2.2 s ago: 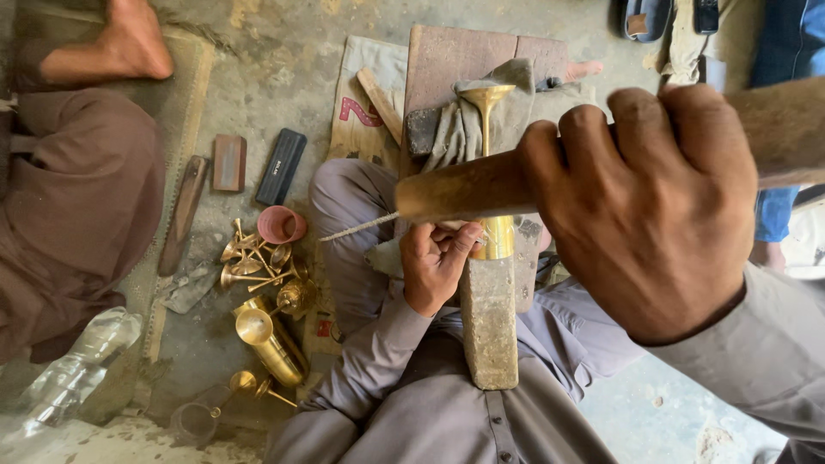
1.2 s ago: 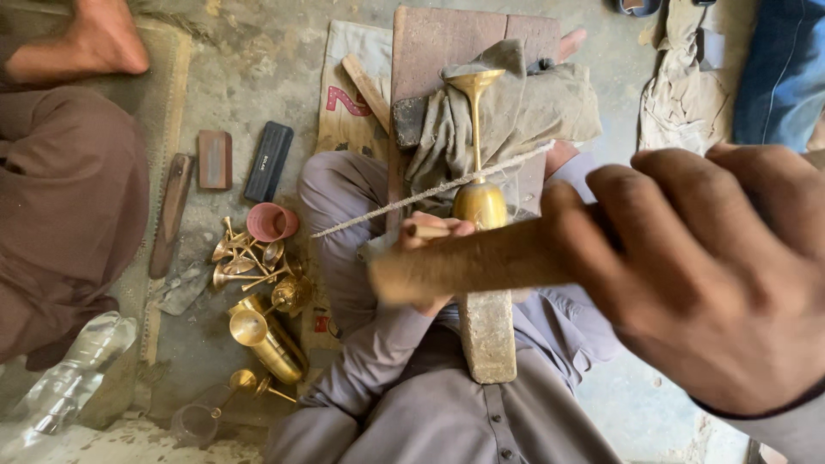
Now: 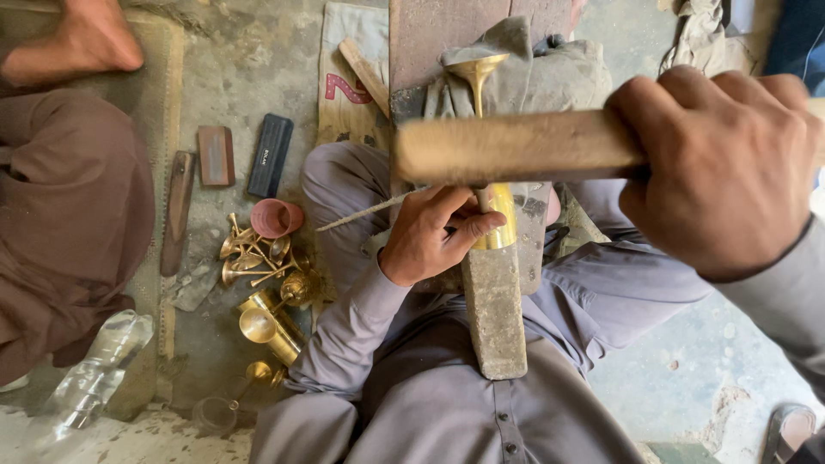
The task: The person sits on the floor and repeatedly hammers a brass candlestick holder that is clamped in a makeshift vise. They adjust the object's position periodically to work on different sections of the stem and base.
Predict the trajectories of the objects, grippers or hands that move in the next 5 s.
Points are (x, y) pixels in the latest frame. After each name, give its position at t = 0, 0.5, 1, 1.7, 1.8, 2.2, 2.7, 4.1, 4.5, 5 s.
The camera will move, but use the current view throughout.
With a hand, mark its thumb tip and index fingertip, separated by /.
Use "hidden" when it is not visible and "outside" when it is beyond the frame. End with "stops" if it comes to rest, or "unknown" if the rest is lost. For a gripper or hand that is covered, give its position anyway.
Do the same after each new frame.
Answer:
wooden mallet stick: (586, 144) (597, 183) (577, 268) (533, 334) (533, 334) (533, 334) (533, 334) (727, 115) (714, 134) (697, 151)
small metal chisel: (481, 197) (457, 216) (437, 231) (443, 187) (441, 184) (435, 184) (437, 181) (551, 128) (551, 130) (554, 135)
long-stemmed brass goblet: (487, 188) (487, 159) (474, 188) (482, 166) (481, 165) (472, 155) (470, 148) (478, 176) stops
grey stone block: (496, 312) (496, 312) (496, 312) (486, 304) (483, 303) (480, 282) (474, 278) (482, 291) stops
left hand: (504, 222)/(483, 207) (492, 221)/(484, 198) (472, 251)/(453, 217) (486, 216)/(470, 179) (487, 214)/(471, 180) (488, 211)/(464, 166) (483, 212)/(452, 164) (543, 160)/(555, 109) (537, 169)/(547, 120) (547, 171)/(549, 129)
right hand: (627, 149)/(622, 120) (652, 194)/(652, 156) (572, 307)/(600, 287) (456, 360)/(514, 280) (452, 358)/(515, 281) (437, 326)/(517, 265) (459, 316)/(505, 247) (676, 188)/(707, 149) (692, 188)/(709, 140) (700, 208)/(710, 152)

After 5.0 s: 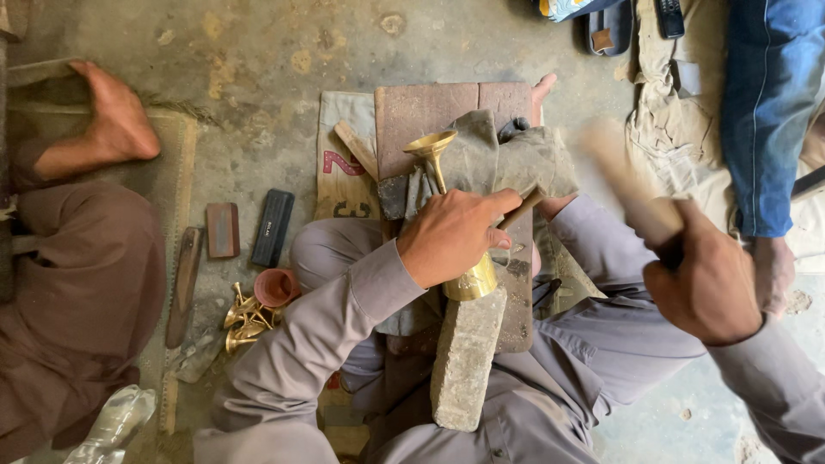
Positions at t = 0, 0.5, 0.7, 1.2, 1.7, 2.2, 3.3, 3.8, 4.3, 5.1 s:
wooden mallet stick: (647, 213) (657, 216) (658, 214) (647, 231) (659, 223) (696, 176) (564, 180) (655, 192) (634, 246) (540, 219)
small metal chisel: (520, 209) (518, 212) (520, 215) (521, 221) (512, 221) (495, 223) (468, 229) (501, 242) (519, 255) (489, 243)
long-stemmed brass goblet: (459, 245) (462, 244) (461, 239) (461, 222) (463, 218) (464, 213) (471, 227) (467, 215) stops
left hand: (517, 240)/(515, 204) (518, 238)/(513, 205) (511, 242)/(512, 206) (513, 243)/(518, 214) (507, 248)/(508, 213) (500, 245)/(493, 214) (483, 250)/(472, 231) (502, 262)/(508, 230) (499, 252)/(517, 242) (487, 258)/(486, 231)
right hand: (659, 261)/(660, 212) (680, 248)/(680, 206) (677, 247)/(677, 208) (690, 264)/(683, 220) (692, 246)/(696, 203) (712, 240)/(698, 177) (638, 207)/(619, 158) (674, 227)/(685, 181) (667, 233)/(670, 214) (509, 290)/(541, 240)

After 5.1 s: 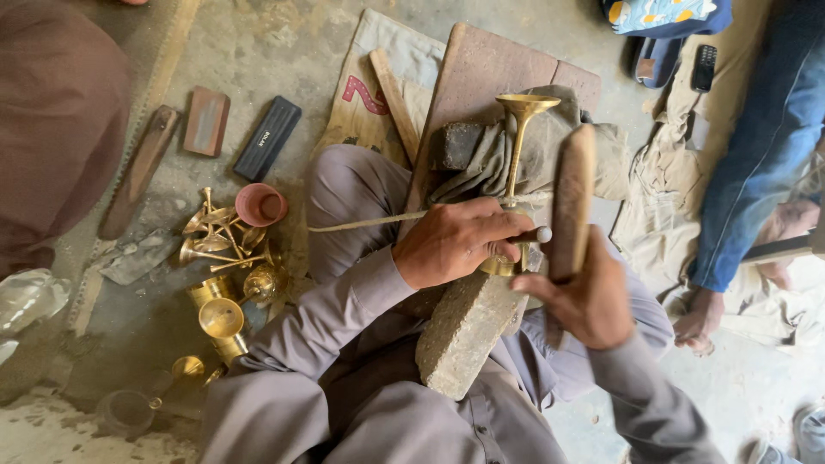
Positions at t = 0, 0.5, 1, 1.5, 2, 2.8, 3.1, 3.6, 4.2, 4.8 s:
wooden mallet stick: (569, 226) (556, 214) (673, 249) (647, 257) (671, 246) (671, 240) (643, 246) (627, 251) (620, 264) (668, 296)
small metal chisel: (526, 237) (554, 220) (563, 221) (559, 231) (558, 226) (549, 226) hidden hidden hidden (460, 247)
long-stemmed brass goblet: (509, 200) (497, 192) (492, 192) (507, 197) (513, 197) (524, 201) (528, 202) (526, 204) (498, 198) (512, 216)
left hand: (515, 251)/(529, 225) (543, 240)/(553, 210) (548, 256)/(585, 197) (548, 257)/(564, 219) (552, 253)/(554, 217) (552, 251)/(544, 220) (549, 253)/(547, 222) (541, 259)/(535, 239) (508, 262)/(499, 246) (479, 250)/(465, 236)
right hand: (516, 287)/(557, 246) (524, 259)/(523, 239) (624, 293)/(662, 259) (664, 282)/(682, 244) (679, 282)/(696, 247) (684, 292)/(703, 237) (669, 282)/(690, 233) (669, 277)/(687, 227) (656, 289)/(686, 235) (625, 327)/(649, 310)

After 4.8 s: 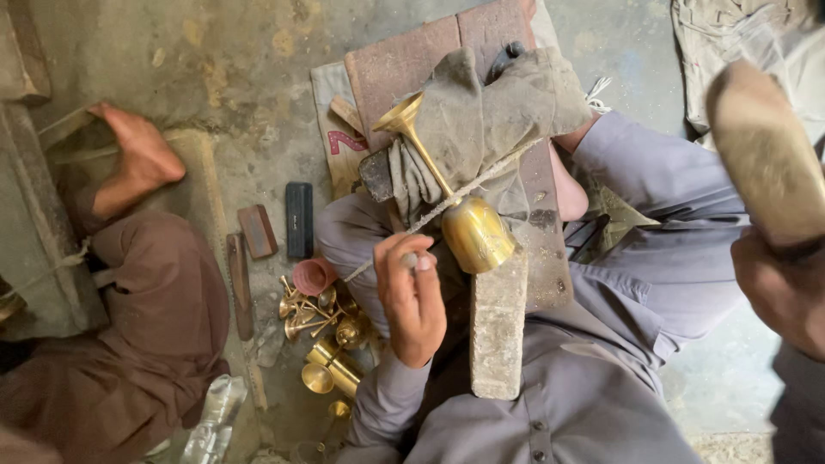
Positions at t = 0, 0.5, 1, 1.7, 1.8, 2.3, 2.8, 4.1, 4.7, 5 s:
wooden mallet stick: (773, 174) (700, 237) (689, 233) (707, 194) (716, 162) (593, 77) (596, 87) (647, 138) (653, 159) (674, 132)
small metal chisel: (415, 262) (419, 245) (415, 253) (423, 207) (442, 194) (462, 181) (482, 165) (506, 171) (515, 182) (513, 182)
long-stemmed brass goblet: (458, 205) (449, 204) (447, 201) (455, 216) (458, 212) (456, 190) (453, 191) (432, 191) (426, 195) (425, 195)
left hand: (427, 260)/(426, 245) (459, 261)/(445, 216) (439, 258)/(423, 247) (452, 215)/(430, 195) (472, 203)/(443, 173) (486, 192)/(460, 170) (499, 184)/(475, 151) (510, 192)/(499, 160) (514, 208)/(500, 179) (513, 208)/(499, 185)
right hand: (720, 242)/(750, 205) (677, 281)/(686, 263) (666, 278)/(688, 261) (682, 247)/(710, 221) (688, 222)/(730, 180) (663, 120)/(649, 41) (692, 105)/(662, 50) (701, 145)/(672, 106) (696, 167)/(666, 133) (667, 190)/(666, 142)

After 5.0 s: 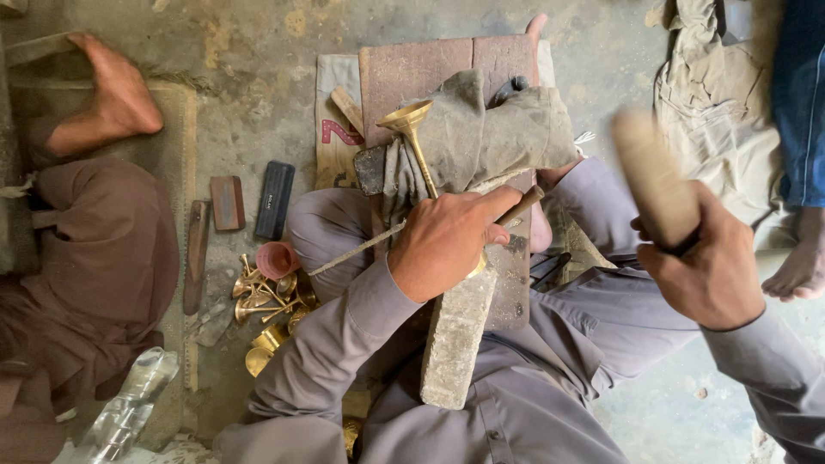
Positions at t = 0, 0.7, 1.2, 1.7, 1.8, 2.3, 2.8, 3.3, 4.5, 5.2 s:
wooden mallet stick: (661, 193) (677, 189) (644, 221) (644, 226) (647, 227) (642, 233) (701, 229) (703, 224) (504, 173) (464, 196)
small metal chisel: (518, 208) (517, 217) (513, 220) (512, 226) (512, 226) (514, 235) (516, 236) (413, 220) (444, 224) (444, 234)
long-stemmed brass goblet: (437, 202) (441, 204) (445, 206) (448, 206) (448, 206) (450, 204) (455, 202) (452, 210) (452, 226) (471, 229)
left hand: (512, 231)/(505, 207) (507, 237)/(511, 210) (502, 241)/(513, 215) (506, 245)/(509, 217) (507, 252)/(514, 215) (504, 253)/(516, 222) (498, 248)/(518, 224) (431, 231)/(423, 212) (454, 235)/(448, 220) (461, 243)/(459, 236)
right hand: (646, 242)/(653, 200) (660, 241)/(674, 195) (688, 239)/(679, 197) (680, 253)/(681, 204) (691, 264)/(679, 214) (697, 262)/(683, 208) (687, 267)/(708, 210) (714, 270)/(734, 215) (577, 191)/(510, 133) (517, 196)/(495, 161)

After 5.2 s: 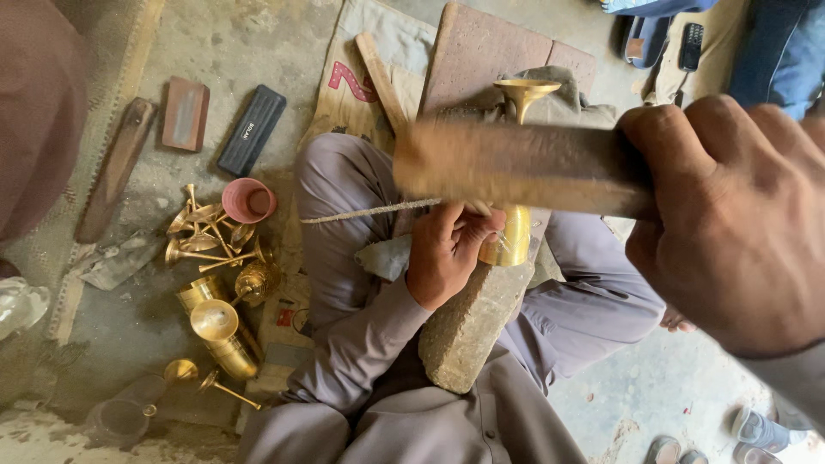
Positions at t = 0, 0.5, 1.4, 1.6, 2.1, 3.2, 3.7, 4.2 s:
wooden mallet stick: (580, 170) (632, 198) (752, 229) (776, 231) outside outside (776, 241) (740, 325)
small metal chisel: (477, 209) hidden hidden hidden hidden hidden (459, 210) (450, 237)
long-stemmed brass goblet: (509, 210) (513, 188) (512, 182) (507, 177) (506, 167) (505, 181) (517, 189) (483, 190)
left hand: (496, 221)/(491, 215) (496, 231)/(493, 219) (495, 231)/(489, 217) (492, 231)/(486, 220) (484, 238)/(483, 217) (504, 242)/(497, 225) (477, 219)/(467, 214) (489, 243)/(453, 192)
right hand: (646, 182)/(645, 143) (623, 195)/(648, 160) (640, 201)/(675, 185) (641, 202)/(668, 178) (667, 231)/(668, 183) (716, 276)/(702, 215) (702, 296)/(727, 271) (468, 341)/(521, 249)

